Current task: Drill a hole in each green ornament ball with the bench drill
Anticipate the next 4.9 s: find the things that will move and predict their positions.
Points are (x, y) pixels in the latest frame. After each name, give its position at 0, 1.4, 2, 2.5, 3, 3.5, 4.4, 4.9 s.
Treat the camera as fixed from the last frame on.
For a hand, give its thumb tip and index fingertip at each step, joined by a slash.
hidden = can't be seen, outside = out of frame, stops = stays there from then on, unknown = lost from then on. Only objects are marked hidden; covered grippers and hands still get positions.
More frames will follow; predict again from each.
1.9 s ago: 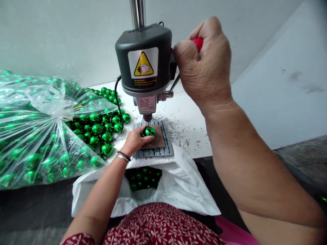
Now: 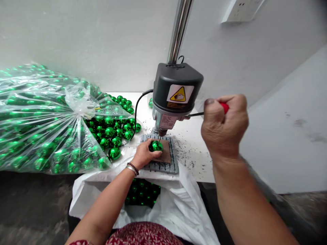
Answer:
drill feed lever with red knob: (222, 108) (222, 108) (223, 108) (223, 108) (222, 108) (221, 107) (220, 119) (213, 134)
green ornament ball: hidden (140, 145) (152, 144) (155, 144) (154, 142) (154, 142) (158, 147) (158, 146)
left hand: (160, 153)/(158, 144) (144, 145)/(141, 138) (156, 149)/(153, 137) (157, 147)/(155, 137) (157, 143)/(153, 137) (157, 141)/(155, 140) (163, 152)/(160, 141) (162, 152)/(160, 147)
right hand: (208, 103)/(209, 108) (208, 100)/(212, 103) (208, 99)/(212, 104) (209, 99)/(211, 103) (207, 99)/(211, 103) (208, 98)/(209, 102) (207, 110)/(211, 114) (203, 127)/(205, 130)

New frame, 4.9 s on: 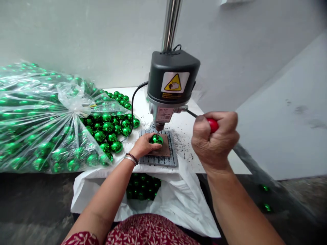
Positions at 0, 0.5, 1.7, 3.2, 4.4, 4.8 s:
drill feed lever with red knob: (211, 125) (202, 139) (222, 87) (219, 90) (220, 94) (221, 95)
green ornament ball: (117, 147) (117, 147) (131, 142) (146, 141) (157, 141) (156, 139)
left hand: (160, 146)/(159, 141) (161, 147)/(158, 142) (134, 147)/(132, 138) (147, 138)/(147, 137) (162, 147)/(159, 136) (160, 143)/(157, 139)
right hand: (200, 118)/(202, 121) (192, 129)/(196, 130) (204, 80)/(208, 87) (204, 81)/(207, 86) (205, 84)/(210, 91) (204, 87)/(210, 92)

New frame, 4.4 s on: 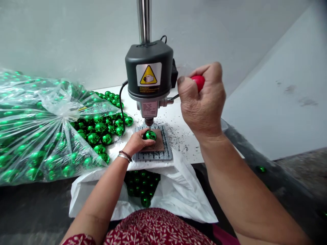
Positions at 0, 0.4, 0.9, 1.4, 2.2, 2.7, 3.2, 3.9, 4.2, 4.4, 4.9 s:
drill feed lever with red knob: (197, 83) (199, 84) (198, 82) (197, 82) (198, 103) (192, 116) (198, 94) (202, 79) (201, 80) (201, 83) (198, 87)
green ornament ball: hidden hidden hidden hidden hidden hidden hidden (102, 154) (108, 156) (117, 152) (128, 141)
left hand: (156, 142)/(153, 132) (153, 139)/(151, 135) (150, 138)/(150, 132) (152, 143)/(149, 129) (154, 143)/(150, 130) (154, 144)/(152, 132) (154, 143)/(152, 135) (107, 159)/(107, 155) (112, 159)/(109, 153) (119, 152)/(119, 147) (131, 142)/(130, 137)
right hand: (181, 74)/(188, 81) (182, 78)/(189, 82) (181, 78)/(189, 81) (179, 78)/(189, 80) (184, 99)/(189, 100) (182, 109)/(183, 110) (183, 93)/(185, 98) (184, 78)/(186, 80) (184, 78)/(186, 81) (181, 81)/(187, 83) (180, 82)/(187, 84)

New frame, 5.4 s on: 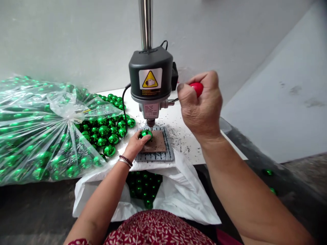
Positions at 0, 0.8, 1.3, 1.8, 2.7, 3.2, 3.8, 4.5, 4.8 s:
drill feed lever with red knob: (196, 89) (196, 101) (193, 118) (190, 127) (196, 71) (199, 72) (199, 72) (195, 71) (196, 73)
green ornament ball: (146, 135) (152, 138) (152, 139) (152, 138) (149, 142) (151, 186) hidden hidden hidden
green ornament ball: (109, 151) (109, 151) (109, 151) (109, 151) (109, 151) (109, 151) (116, 149) (146, 137) (147, 137)
left hand: (150, 135)/(147, 131) (155, 141)/(150, 133) (156, 142)/(151, 134) (156, 142)/(152, 135) (154, 146)/(151, 140) (131, 159)/(129, 148) (121, 151)/(116, 142) (150, 140)/(147, 133) (151, 141)/(147, 132)
right hand: (181, 83)/(185, 87) (181, 94)/(186, 97) (182, 111)/(185, 115) (179, 123)/(182, 123) (182, 72)/(187, 77) (184, 70)/(187, 79) (186, 71)/(190, 77) (182, 69)/(189, 75) (180, 71)/(191, 76)

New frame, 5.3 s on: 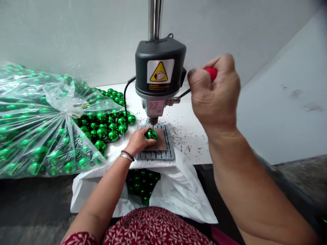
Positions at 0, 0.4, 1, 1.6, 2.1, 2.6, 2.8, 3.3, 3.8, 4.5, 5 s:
drill feed lever with red knob: (210, 74) (207, 104) (209, 98) (211, 88) (221, 80) (220, 80) (217, 80) (215, 80) (212, 99) (199, 126) (211, 80)
left hand: (155, 141)/(152, 130) (156, 141)/(153, 131) (156, 141)/(153, 130) (157, 140)/(153, 131) (157, 139)/(153, 132) (149, 138)/(149, 130) (150, 136)/(150, 130) (155, 144)/(154, 129) stops
right hand: (193, 71)/(199, 77) (192, 99)/(197, 102) (195, 94)/(198, 98) (195, 83)/(198, 87) (199, 77)/(202, 81) (204, 76)/(200, 78) (204, 76)/(203, 82) (198, 76)/(199, 82) (195, 93)/(200, 96) (186, 119)/(190, 121) (192, 80)/(198, 86)

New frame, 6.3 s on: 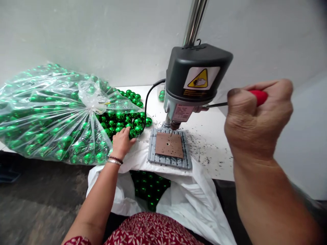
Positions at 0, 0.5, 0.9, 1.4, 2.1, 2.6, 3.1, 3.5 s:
drill feed lever with red knob: (258, 97) (255, 98) (254, 98) (253, 98) (248, 120) (234, 135) (250, 115) (260, 81)
green ornament ball: (131, 134) (149, 140) (162, 139) (166, 139) (169, 141) (169, 141) (170, 140) (164, 160)
left hand: (134, 139)/(131, 128) (149, 137)/(149, 135) (168, 140)/(164, 136) (173, 144)/(168, 135) (175, 147)/(171, 135) (174, 146)/(172, 139) (175, 146)/(171, 139) (162, 160)/(159, 147)
right hand: (233, 89)/(241, 93) (232, 91)/(239, 94) (232, 90)/(239, 95) (235, 88)/(236, 93) (228, 111)/(235, 115) (219, 125)/(222, 128) (229, 107)/(231, 111) (234, 80)/(239, 84)

